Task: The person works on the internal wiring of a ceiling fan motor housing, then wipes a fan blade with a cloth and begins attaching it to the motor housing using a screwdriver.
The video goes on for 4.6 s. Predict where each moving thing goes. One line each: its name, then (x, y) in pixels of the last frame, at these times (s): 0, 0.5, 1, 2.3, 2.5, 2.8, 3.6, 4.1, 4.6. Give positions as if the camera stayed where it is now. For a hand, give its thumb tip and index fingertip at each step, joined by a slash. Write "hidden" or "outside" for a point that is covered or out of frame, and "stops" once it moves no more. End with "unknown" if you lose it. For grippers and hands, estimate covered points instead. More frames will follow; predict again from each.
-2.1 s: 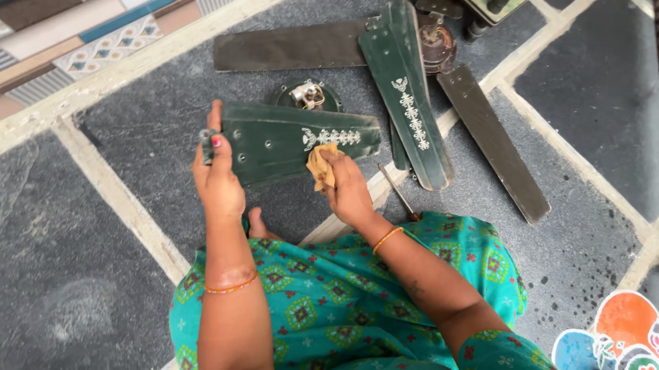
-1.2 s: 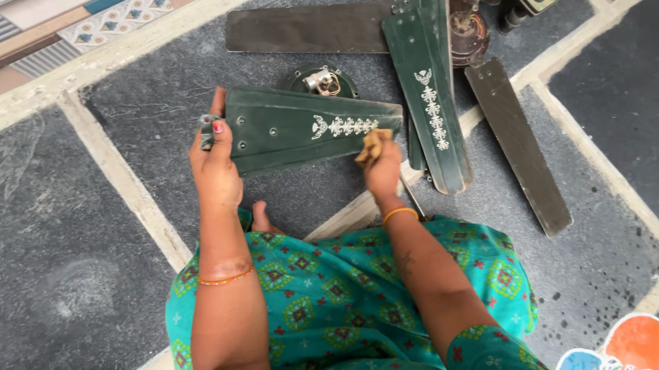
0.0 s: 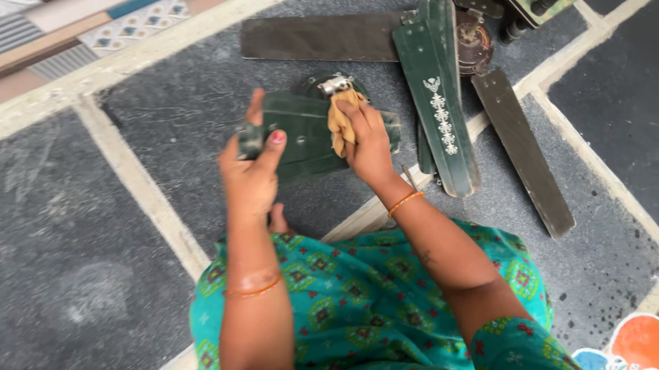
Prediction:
green fan blade with white ornament: (311, 136) (330, 126) (331, 130) (347, 130) (350, 138) (354, 142) (345, 140) (336, 147) (333, 157)
tan cleaning cloth: (343, 119) (391, 126) (399, 138) (383, 92) (379, 84) (400, 110) (367, 167) (347, 135) (323, 106)
left hand: (279, 134)/(264, 105) (283, 123)/(267, 97) (276, 126)/(260, 101) (308, 122)/(327, 89) (314, 126)/(334, 92) (324, 147)/(344, 111) (268, 104)/(291, 75) (270, 114)/(284, 81) (278, 129)/(284, 83)
right hand: (347, 133)/(342, 105) (392, 133)/(392, 110) (398, 143)/(406, 127) (376, 93)/(398, 62) (376, 95)/(396, 49) (386, 123)/(396, 87) (363, 175)/(369, 151) (344, 135)/(348, 112) (326, 111)/(328, 84)

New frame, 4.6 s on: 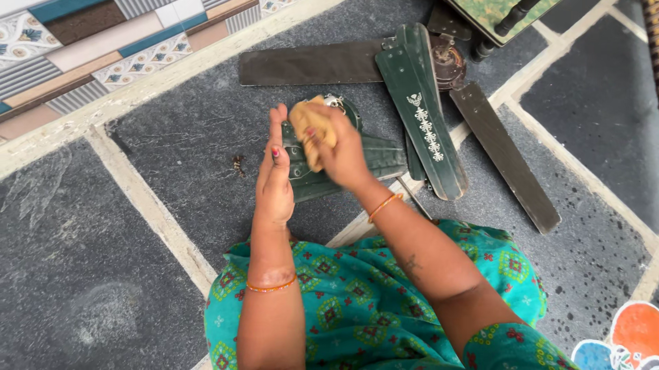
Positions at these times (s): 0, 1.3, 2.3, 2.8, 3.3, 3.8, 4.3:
green fan blade with white ornament: (324, 173) (328, 148) (321, 154) (323, 148) (327, 139) (329, 140) (333, 148)
tan cleaning cloth: (312, 129) (337, 165) (386, 161) (388, 146) (377, 140) (390, 153) (384, 168)
left hand: (274, 149)/(276, 111) (250, 133)/(253, 109) (233, 136)/(242, 114) (238, 127)/(243, 108) (250, 123)/(251, 100) (243, 122)/(248, 96) (245, 128)/(255, 102)
right hand: (315, 134)/(315, 110) (347, 175)/(344, 155) (386, 165)/(392, 151) (383, 151)/(388, 139) (376, 141)/(380, 130) (392, 159)/(395, 146) (384, 171)/(391, 159)

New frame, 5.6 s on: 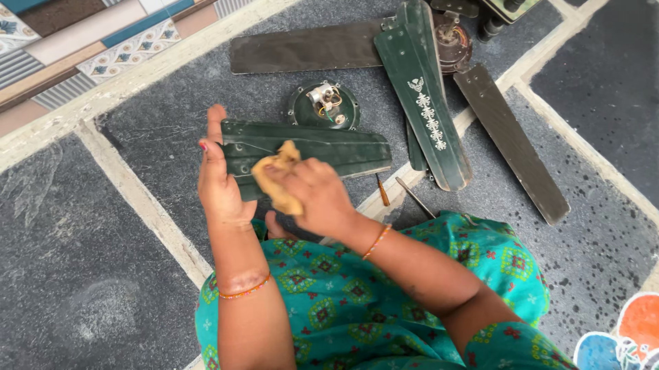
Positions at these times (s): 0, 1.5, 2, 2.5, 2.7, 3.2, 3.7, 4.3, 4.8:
green fan blade with white ornament: (305, 151) (314, 158) (310, 159) (314, 154) (336, 154) (414, 144) (460, 152) (450, 177) (445, 184)
tan cleaning cloth: (276, 178) (409, 172) (409, 174) (417, 187) stops
left hand: (199, 142)/(219, 107) (218, 141)/(232, 103) (207, 140)/(225, 105) (173, 142)/(206, 106) (186, 142)/(224, 113) (235, 140)/(279, 125) (287, 147)/(292, 150) (313, 141)/(310, 146) (316, 145)/(320, 150)
right hand: (288, 203)/(270, 168) (406, 173)/(417, 162) (407, 179)/(421, 162) (393, 181)/(406, 140) (428, 164)/(429, 143) (498, 156)/(501, 151) (506, 178)/(520, 174) (497, 184)/(511, 200) (491, 181)/(506, 199)

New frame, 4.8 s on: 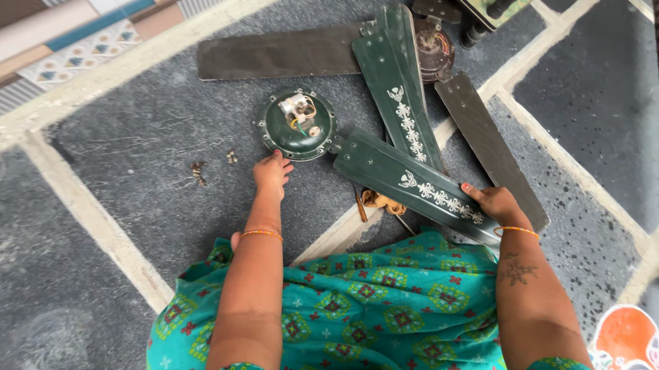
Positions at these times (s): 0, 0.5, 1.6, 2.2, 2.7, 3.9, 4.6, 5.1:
right hand: (463, 186)/(478, 202) (459, 184)/(475, 201) (454, 183)/(467, 198) (451, 187)/(464, 197) stops

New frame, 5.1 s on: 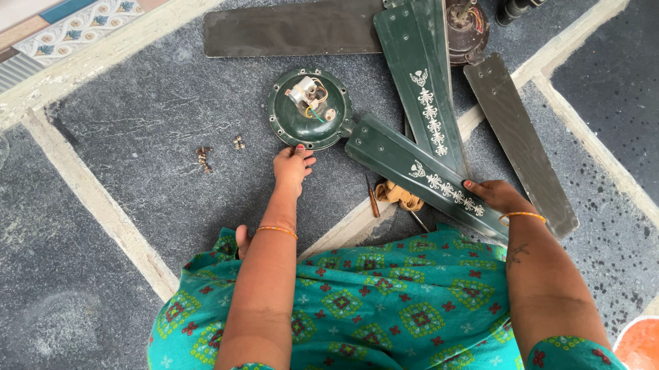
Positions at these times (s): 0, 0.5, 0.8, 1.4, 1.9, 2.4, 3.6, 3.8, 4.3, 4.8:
small metal screw: hidden hidden hidden hidden hidden hidden (241, 147) (242, 149) (244, 150) (361, 176)
left hand: (300, 145)/(306, 148) (301, 145)/(306, 148) (300, 145)/(306, 149) (305, 146)/(308, 149) (302, 144)/(302, 152) (248, 152)/(242, 146) (247, 151)/(239, 144) (248, 151)/(241, 145) (252, 150)/(251, 147) (359, 171)/(360, 169)
right hand: (466, 185)/(479, 194) (464, 184)/(479, 192) (463, 182)/(480, 186) (409, 178)/(424, 137) (372, 191)/(380, 153) (349, 194)/(350, 170) (349, 191)/(348, 170) (349, 192)/(348, 170) (352, 192)/(351, 172) (363, 184)/(362, 169)

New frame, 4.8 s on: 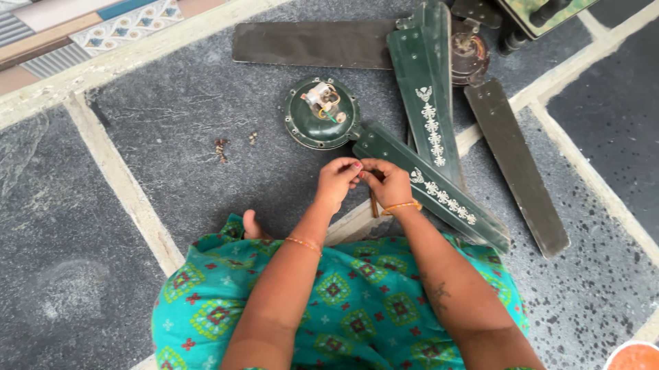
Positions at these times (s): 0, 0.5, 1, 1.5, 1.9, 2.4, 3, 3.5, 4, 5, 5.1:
small metal screw: (360, 169) (366, 158) (372, 118) (361, 114) (358, 118) stops
left hand: (358, 164)/(359, 163) (359, 156)/(358, 163) (369, 154)/(365, 160) stops
right hand: (362, 174)/(362, 161) (368, 160)/(370, 153) (374, 120)/(376, 118) (363, 116)/(363, 109) (361, 120)/(360, 115) (360, 122)/(358, 117) stops

